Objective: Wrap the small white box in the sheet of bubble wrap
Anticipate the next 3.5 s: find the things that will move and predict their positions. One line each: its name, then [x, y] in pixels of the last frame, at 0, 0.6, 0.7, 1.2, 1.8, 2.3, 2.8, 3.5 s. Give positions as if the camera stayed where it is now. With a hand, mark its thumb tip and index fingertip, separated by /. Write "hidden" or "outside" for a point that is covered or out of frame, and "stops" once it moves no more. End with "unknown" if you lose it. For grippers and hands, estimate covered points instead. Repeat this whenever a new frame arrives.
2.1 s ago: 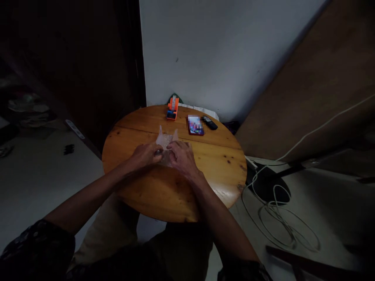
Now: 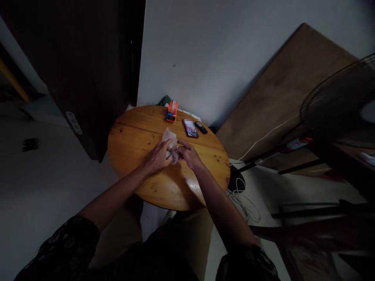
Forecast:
sheet of bubble wrap: [171, 145] [170, 144] [169, 144] [171, 149] [171, 146] [171, 147] [171, 143] [168, 155]
left hand: [170, 156]/[173, 140] [168, 153]/[168, 142] [169, 153]/[169, 142] [169, 155]/[169, 138] [169, 155]/[173, 149] [169, 154]/[174, 149] [168, 154]/[173, 150] [166, 155]/[168, 147]
right hand: [175, 147]/[175, 142] [169, 158]/[169, 140] [170, 158]/[169, 140] [173, 142]/[164, 133] [175, 138]/[178, 129] [167, 138]/[170, 137] [170, 135]/[174, 134] [173, 159]/[170, 157]

